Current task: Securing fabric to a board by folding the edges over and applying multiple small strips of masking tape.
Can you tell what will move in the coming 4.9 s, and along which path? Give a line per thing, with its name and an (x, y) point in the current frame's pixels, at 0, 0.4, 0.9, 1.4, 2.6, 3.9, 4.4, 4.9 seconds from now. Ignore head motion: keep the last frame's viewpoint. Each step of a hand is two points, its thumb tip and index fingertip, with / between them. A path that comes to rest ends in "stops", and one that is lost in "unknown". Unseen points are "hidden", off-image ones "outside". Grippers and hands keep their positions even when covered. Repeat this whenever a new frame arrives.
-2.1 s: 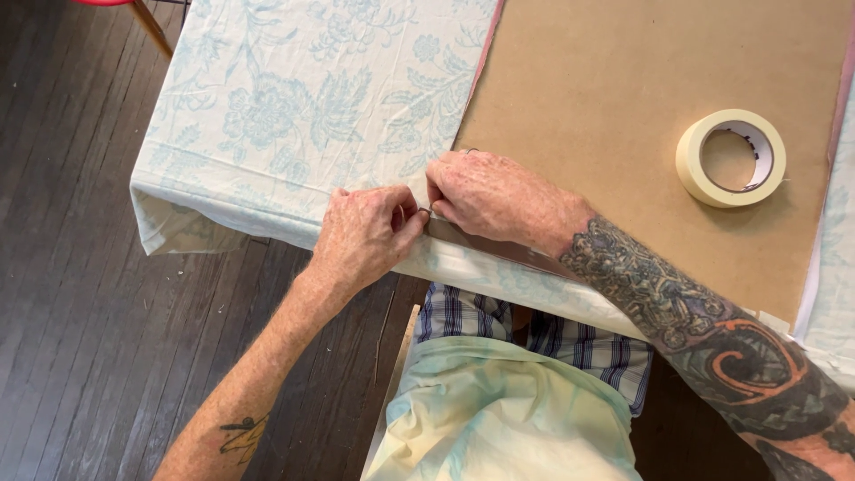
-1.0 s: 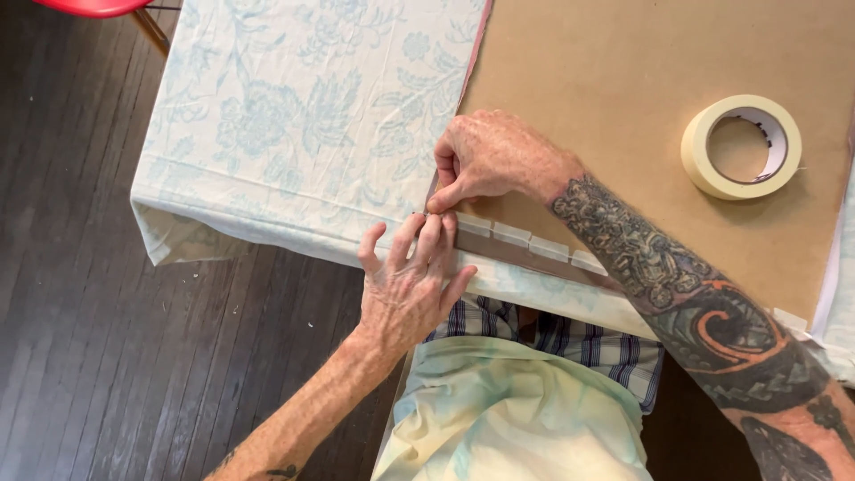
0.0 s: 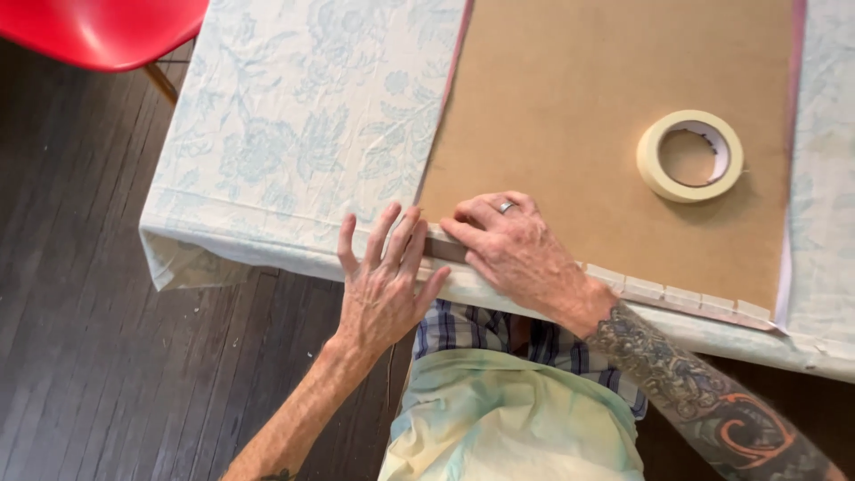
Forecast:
roll of masking tape: (689, 156) (689, 156) (695, 155) outside outside stops
left hand: (451, 267)/(422, 227) (454, 276)/(432, 229) (469, 287)/(447, 222) (528, 318)/(520, 255) (531, 309)/(525, 262) (522, 306)/(517, 268) (512, 252)/(511, 241) (514, 247)/(513, 241)
right hand: (468, 252)/(446, 230) (464, 252)/(447, 224) (696, 209)/(702, 159) outside (531, 250)/(524, 248) (510, 239)/(525, 242) (539, 228)/(537, 228) (524, 248)/(531, 245)

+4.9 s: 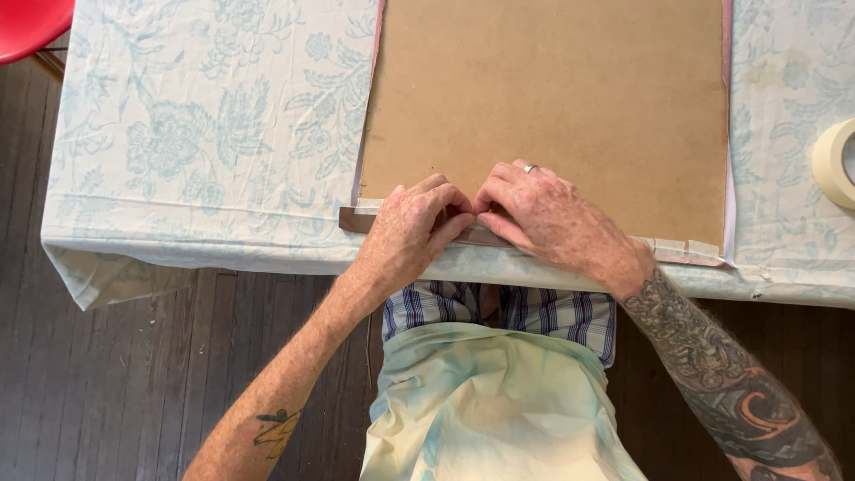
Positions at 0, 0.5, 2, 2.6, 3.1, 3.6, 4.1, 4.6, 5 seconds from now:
left hand: (469, 218)/(467, 212) (467, 217)/(465, 213) (468, 221)/(459, 220) (462, 213)/(464, 213) (461, 227)/(437, 194) (469, 196)/(440, 178) (440, 266)/(437, 241) (427, 208)/(428, 212) (430, 218)/(426, 215)
right hand: (479, 218)/(486, 214) (479, 219)/(487, 216) (484, 230)/(503, 227) (486, 229)/(497, 224) (484, 233)/(515, 207) (497, 218)/(512, 204) (470, 215)/(474, 216) (462, 206)/(453, 203) (468, 208)/(457, 197)

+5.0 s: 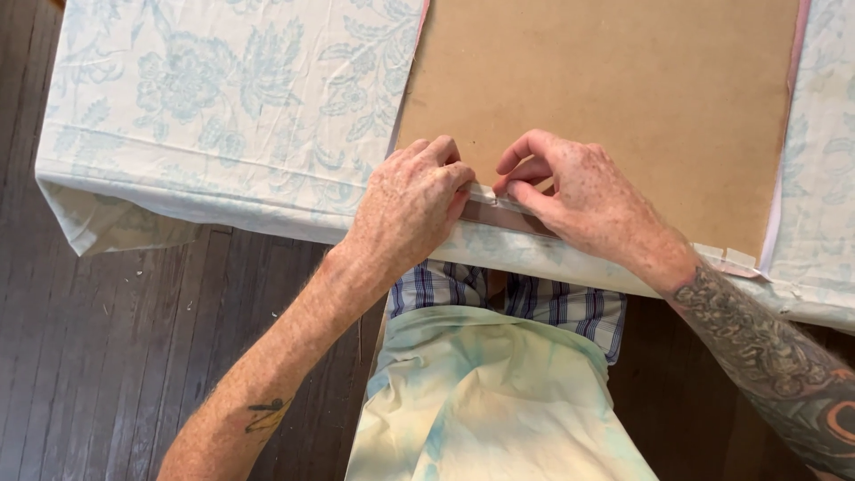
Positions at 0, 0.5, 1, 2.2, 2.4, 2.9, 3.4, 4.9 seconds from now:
left hand: (464, 196)/(460, 193) (526, 244)/(515, 184) (550, 281)/(546, 214) (549, 273)/(547, 231) (530, 233)/(533, 222) (544, 210)/(541, 209) stops
right hand: (512, 190)/(501, 177) (573, 214)/(558, 177) (733, 254)/(713, 237) (556, 213)/(556, 205) (544, 198)/(557, 201) (576, 210)/(571, 204) (560, 216)/(555, 209) (555, 221)/(570, 217)

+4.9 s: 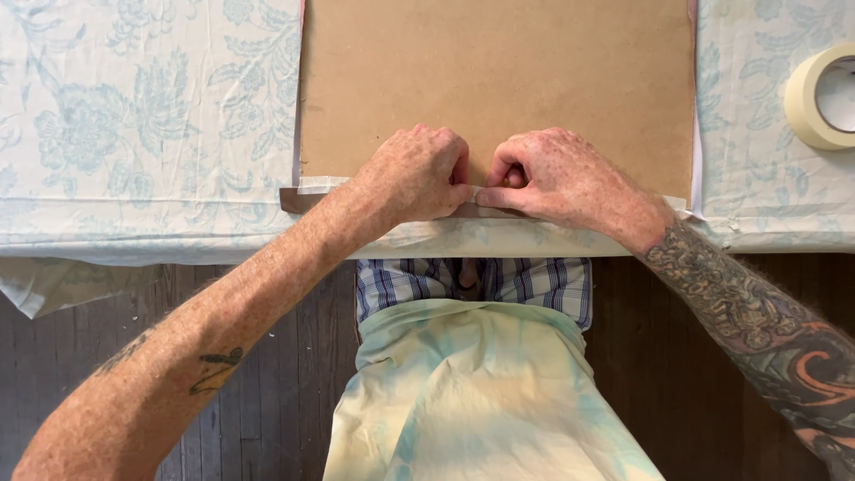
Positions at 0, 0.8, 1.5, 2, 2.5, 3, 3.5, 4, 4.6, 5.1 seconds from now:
left hand: (464, 189)/(463, 191) (467, 208)/(433, 162) (483, 200)/(442, 144) (477, 178)/(442, 141) (361, 167)/(371, 146) (375, 191)/(380, 184) (390, 192)/(387, 181) (383, 193)/(397, 192) (402, 182)/(413, 186) (404, 179)/(412, 180)
right hand: (477, 201)/(495, 193) (488, 204)/(528, 180) (505, 182)/(534, 183) (512, 180)/(513, 173) (447, 220)/(444, 174) (431, 183)/(413, 171) (433, 201)/(415, 168) (444, 198)/(432, 144) (466, 181)/(458, 154) (452, 182)/(447, 165)

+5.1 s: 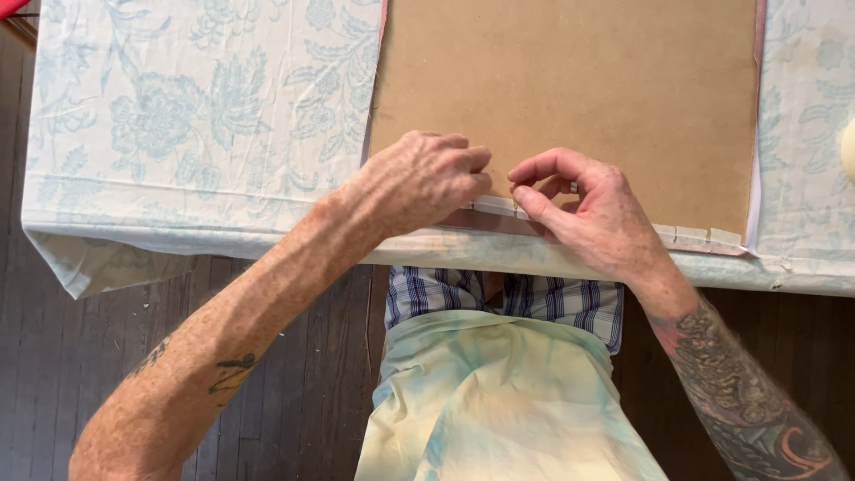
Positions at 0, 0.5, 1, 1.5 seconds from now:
left hand: (462, 188)/(468, 190) (460, 192)/(466, 192) (430, 179)/(430, 179) (437, 193)/(428, 201)
right hand: (518, 195)/(512, 178) (506, 190)/(497, 177) (466, 200)/(463, 191) (462, 196)/(466, 206)

